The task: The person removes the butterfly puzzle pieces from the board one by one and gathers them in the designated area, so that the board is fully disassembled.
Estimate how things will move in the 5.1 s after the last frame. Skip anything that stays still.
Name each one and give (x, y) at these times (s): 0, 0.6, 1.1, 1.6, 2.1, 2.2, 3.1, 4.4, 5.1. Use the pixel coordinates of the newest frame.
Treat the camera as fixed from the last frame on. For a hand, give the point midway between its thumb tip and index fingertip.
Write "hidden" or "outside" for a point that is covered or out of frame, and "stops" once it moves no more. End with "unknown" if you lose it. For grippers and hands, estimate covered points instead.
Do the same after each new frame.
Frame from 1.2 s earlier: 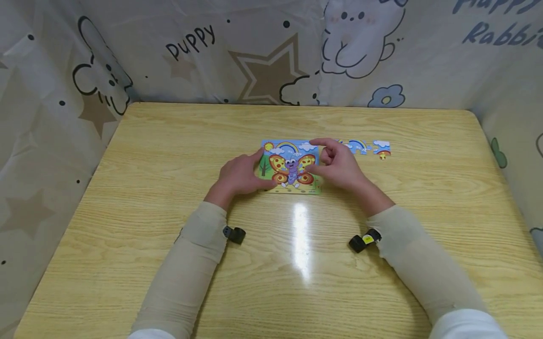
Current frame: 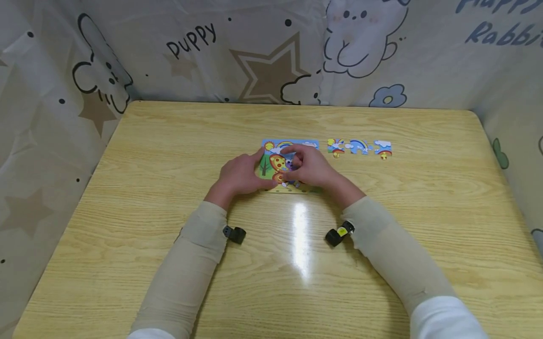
puzzle piece with green tree and butterfly wing: (272, 165) (272, 165) (273, 163) (273, 163) (274, 164) (274, 164) (283, 163) (316, 169) (335, 168)
right hand: (280, 166) (279, 167) (280, 167) (281, 166) (279, 165) (279, 165) (285, 164) (317, 170) (336, 170)

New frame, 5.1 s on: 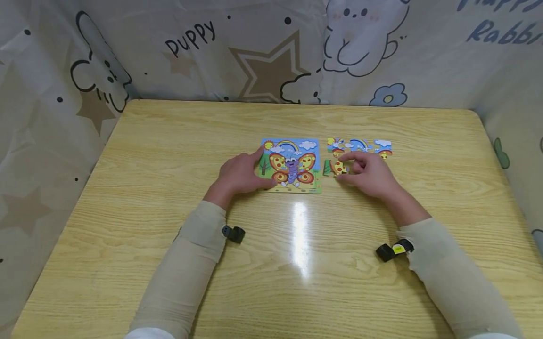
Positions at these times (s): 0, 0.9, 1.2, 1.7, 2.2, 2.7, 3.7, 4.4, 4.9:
right hand: (335, 169) (339, 168) (339, 167) (335, 167) (317, 168) (296, 169) (290, 167) (291, 165) (294, 163)

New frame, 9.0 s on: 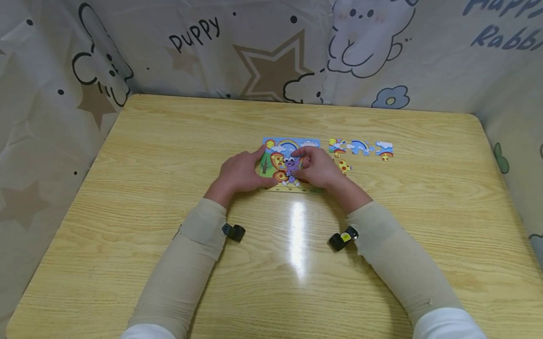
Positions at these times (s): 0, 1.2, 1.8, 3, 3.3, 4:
puzzle piece with purple butterfly face: (291, 165) (311, 172) (340, 168) (362, 168) stops
right hand: (290, 165) (313, 174) (339, 169) (362, 168) stops

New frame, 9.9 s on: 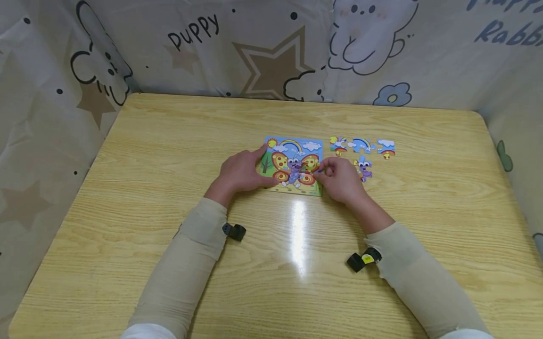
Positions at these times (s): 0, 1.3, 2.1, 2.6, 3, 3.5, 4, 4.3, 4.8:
puzzle piece with spotted butterfly wing and sky: (310, 165) (309, 165) (320, 165) (347, 164) (367, 163) (388, 164) (389, 168) stops
right hand: (315, 173) (314, 174) (325, 171) (349, 172) (369, 172) (389, 172) (392, 174) (395, 174) (391, 170)

